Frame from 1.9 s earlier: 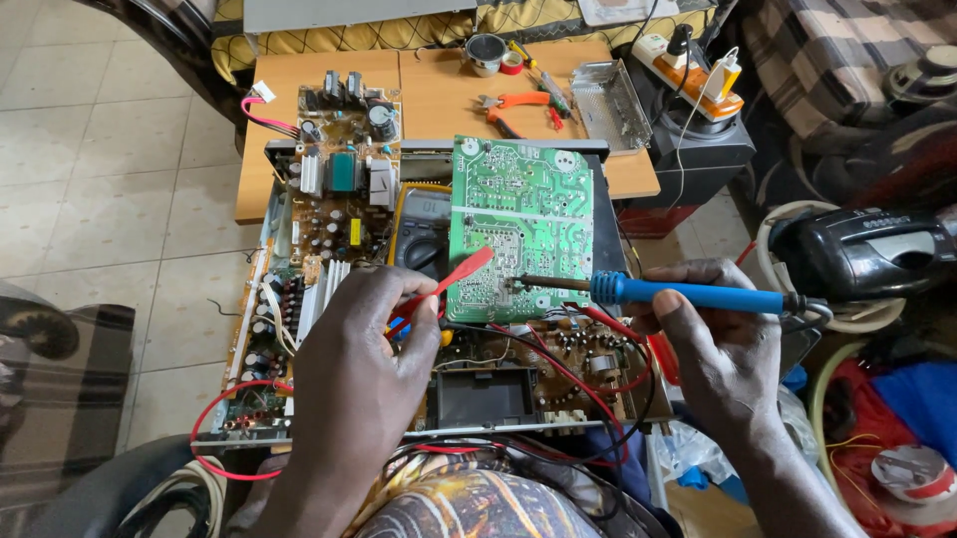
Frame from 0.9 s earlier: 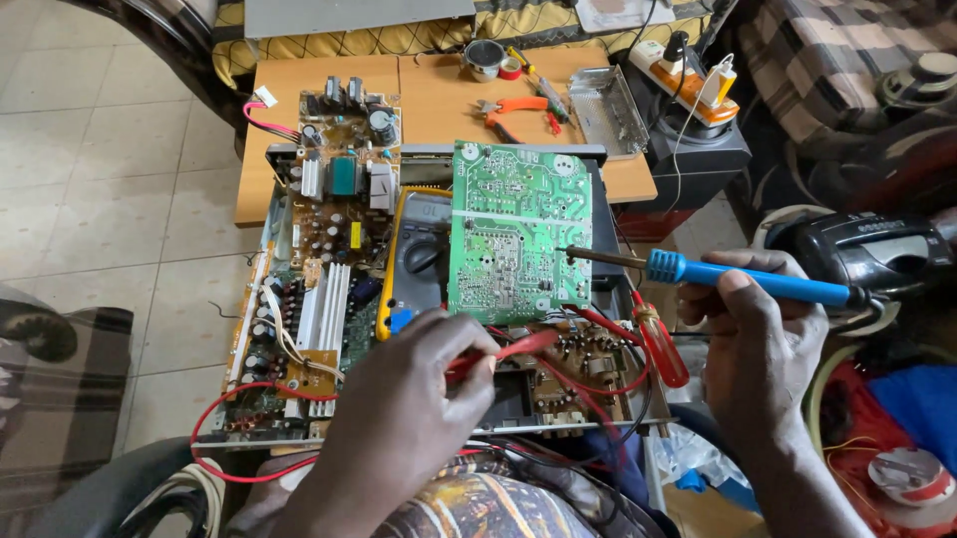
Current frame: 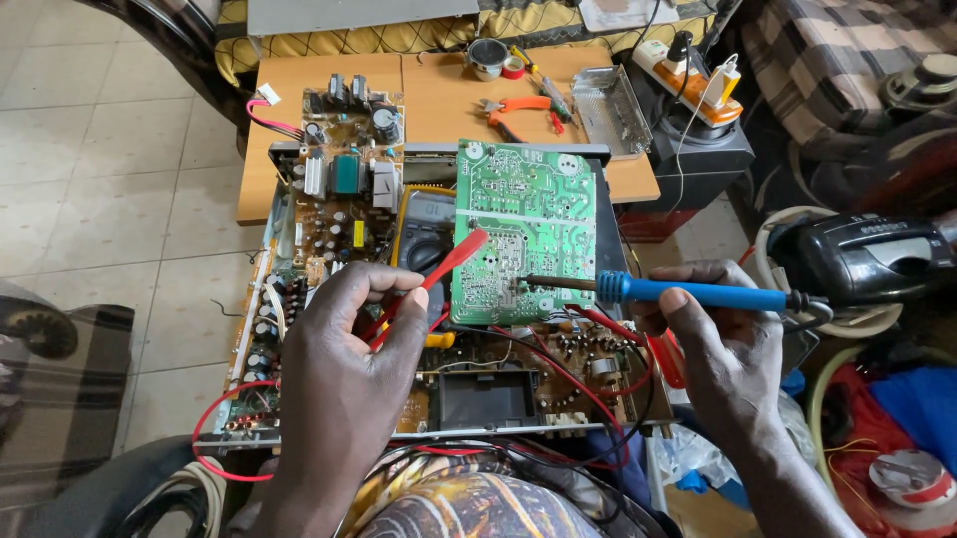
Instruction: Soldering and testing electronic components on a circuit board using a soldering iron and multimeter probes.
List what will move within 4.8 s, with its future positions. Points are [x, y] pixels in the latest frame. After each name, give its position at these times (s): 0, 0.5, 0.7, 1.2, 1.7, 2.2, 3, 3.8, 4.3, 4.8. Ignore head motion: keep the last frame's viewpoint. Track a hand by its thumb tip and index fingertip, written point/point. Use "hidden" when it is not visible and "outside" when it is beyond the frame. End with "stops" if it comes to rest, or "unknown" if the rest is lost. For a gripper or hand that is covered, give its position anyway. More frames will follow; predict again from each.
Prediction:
blue soldering iron: [664, 291] [662, 294] [663, 293] [662, 291] [662, 292] [662, 292] [715, 272] [718, 274] [679, 286] [660, 293]
red toothbrush: [431, 279] [428, 280] [428, 280] [428, 281] [428, 282] [431, 286] [475, 305] [492, 293] [438, 271] [435, 275]
left hand: [415, 295]/[421, 292] [414, 297]/[420, 291] [416, 297]/[418, 292] [413, 298]/[419, 292] [416, 300]/[418, 295] [422, 304]/[424, 299] [471, 322]/[463, 318] [488, 306]/[487, 299] [437, 290]/[430, 281] [434, 288]/[428, 285]
right hand: [669, 290]/[665, 285] [668, 292]/[659, 286] [669, 293]/[661, 283] [667, 290]/[657, 279] [667, 291]/[658, 280] [666, 290]/[658, 282] [731, 278]/[723, 272] [741, 280]/[729, 271] [691, 289]/[679, 277] [667, 290]/[657, 283]

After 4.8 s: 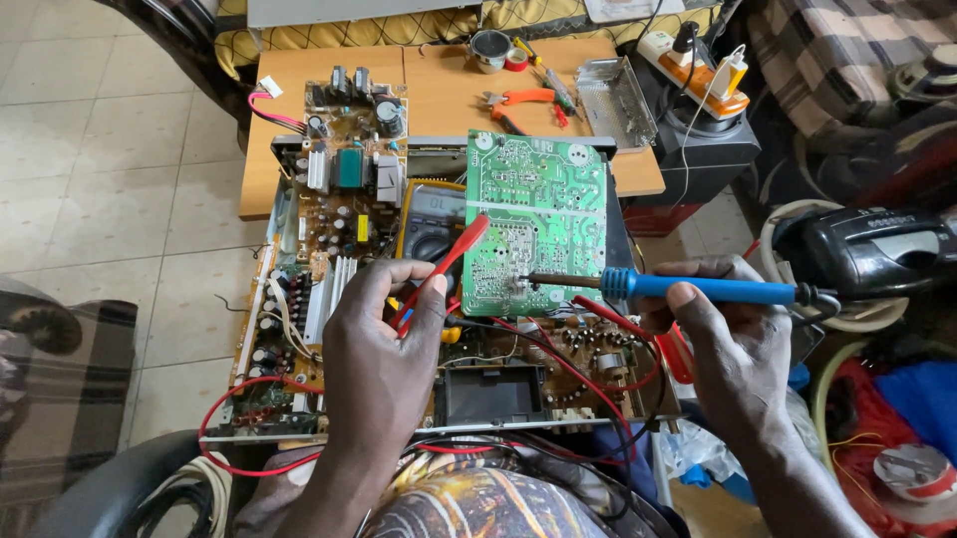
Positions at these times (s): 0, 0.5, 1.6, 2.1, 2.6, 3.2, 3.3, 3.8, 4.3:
blue soldering iron: [668, 287] [664, 287] [668, 288] [686, 277] [708, 267] [657, 282] [652, 283] stops
red toothbrush: [440, 269] [441, 270] [438, 282] [488, 315] [461, 294] [420, 270] [422, 270] stops
left hand: [439, 283]/[433, 280] [433, 291]/[432, 282] [429, 300]/[431, 292] [477, 336]/[476, 324] [453, 313]/[448, 316] [411, 291]/[410, 279] [411, 292]/[410, 279] [410, 294]/[412, 279] [419, 296]/[419, 285]
right hand: [675, 284]/[665, 277] [670, 286]/[661, 277] [676, 286]/[666, 275] [698, 279]/[685, 272] [724, 272]/[712, 261] [665, 285]/[657, 266] [659, 286]/[651, 269] stops

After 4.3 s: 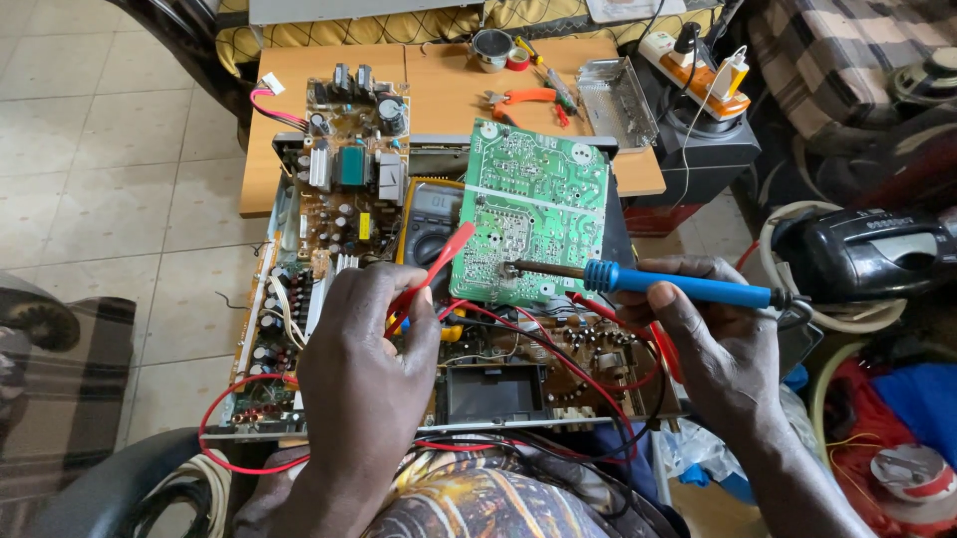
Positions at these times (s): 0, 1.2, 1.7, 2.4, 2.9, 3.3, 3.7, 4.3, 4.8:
blue soldering iron: [650, 282] [685, 270] [670, 274] [660, 281] [655, 282] [662, 282] [662, 280] [647, 278] [660, 279]
red toothbrush: [429, 275] [425, 262] [432, 227] [459, 239] stops
left hand: [421, 295]/[421, 284] [416, 283]/[416, 270] [436, 254]/[426, 235] [463, 275]/[449, 265] stops
right hand: [658, 287]/[649, 269] [699, 270]/[689, 262] [684, 277]/[669, 268] [674, 284]/[660, 274] [664, 284]/[654, 269] [675, 283]/[660, 271] [674, 283]/[661, 272] [661, 285]/[650, 268] [672, 283]/[658, 270]

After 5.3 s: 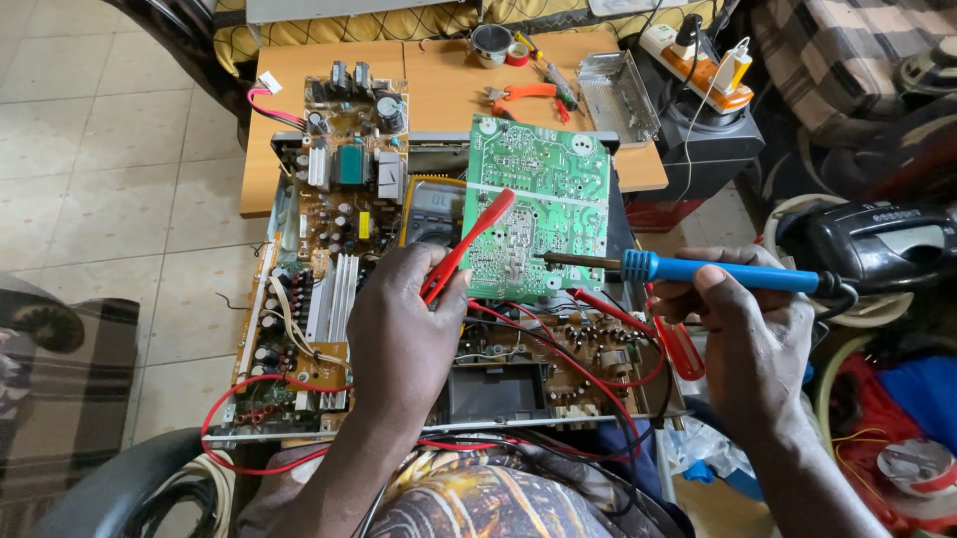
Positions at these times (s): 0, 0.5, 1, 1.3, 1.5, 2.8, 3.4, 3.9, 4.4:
blue soldering iron: [688, 271] [669, 272] [649, 274] [648, 274] [648, 273] [697, 265] [709, 265] [739, 262] [740, 260]
red toothbrush: [465, 241] [467, 242] [467, 241] [467, 241] [467, 241] [331, 203] [339, 240] [322, 234] [396, 200]
left hand: [464, 274]/[450, 276] [464, 275]/[449, 279] [463, 274]/[450, 280] [464, 274]/[449, 278] [464, 274]/[451, 277] [346, 224]/[374, 242] [355, 256]/[361, 306] [339, 257]/[347, 300] [378, 251]/[377, 233]
right hand: [708, 274]/[691, 265] [685, 276]/[666, 262] [665, 278]/[651, 262] [665, 278]/[649, 261] [662, 278]/[648, 259] [721, 272]/[700, 267] [736, 268]/[714, 252] [776, 262]/[738, 255] [777, 263]/[740, 255]

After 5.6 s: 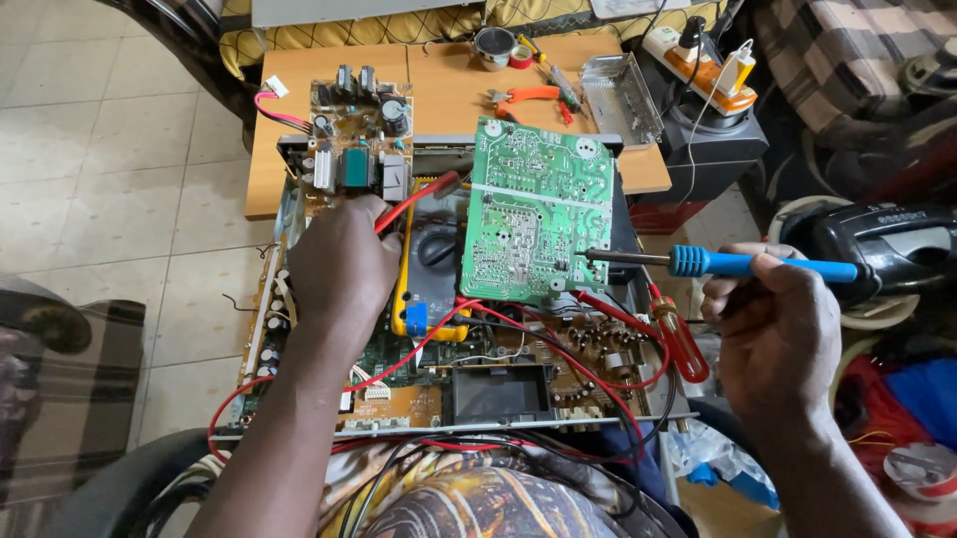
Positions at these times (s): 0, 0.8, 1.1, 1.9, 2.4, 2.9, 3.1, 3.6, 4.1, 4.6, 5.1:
blue soldering iron: [728, 265] [723, 266] [720, 264] [720, 265] [719, 266] [710, 268] [694, 272] [666, 273] [655, 271] stops
red toothbrush: [407, 205] [411, 210] [368, 182] [378, 162] [350, 120] [346, 170] [384, 207] [414, 229] [424, 239] stops
piece of solder wire: [467, 185] hidden hidden hidden [432, 178] [430, 212] [450, 233] [463, 244] [471, 251] stops
left hand: [387, 238]/[384, 225] [389, 246]/[373, 247] [363, 236]/[382, 225] [380, 195]/[372, 210] [361, 151]/[353, 169] [376, 207]/[379, 226] [405, 238]/[406, 250] [425, 250]/[421, 251] [435, 257]/[430, 256] stops
right hand: [765, 264]/[731, 254] [761, 267]/[724, 258] [757, 265]/[722, 257] [756, 266]/[718, 255] [757, 268]/[720, 254] [744, 271]/[716, 260] [718, 278]/[702, 268] [689, 278]/[670, 266] [679, 277]/[658, 263] stops

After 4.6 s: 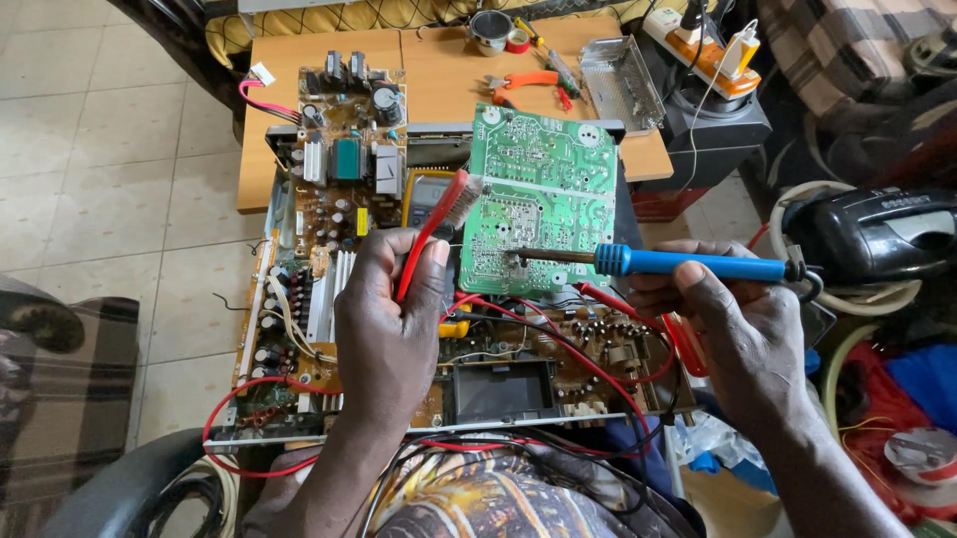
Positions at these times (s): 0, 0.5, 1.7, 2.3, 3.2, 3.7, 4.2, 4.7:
blue soldering iron: [659, 263] [661, 264] [700, 262] [703, 261] [707, 261] [701, 263] [696, 260] [694, 256]
red toothbrush: [423, 233] [422, 232] [401, 225] [353, 239] [390, 399] [304, 276] [413, 283] [408, 288]
piece of solder wire: [471, 245] [470, 245] [449, 234] [427, 274] [447, 420] [461, 399] stops
left hand: [435, 256]/[433, 258] [436, 253]/[429, 257] [411, 246]/[406, 258] [384, 269]/[371, 299] [390, 435]/[389, 432] [355, 312]/[355, 331] [410, 309]/[418, 304] [409, 315]/[407, 301]
right hand: [684, 269]/[662, 253] [684, 270]/[662, 254] [730, 267]/[702, 271] [737, 265]/[707, 262] [742, 267]/[707, 256] [734, 268]/[707, 268] [733, 265]/[707, 257] [727, 263]/[703, 251]

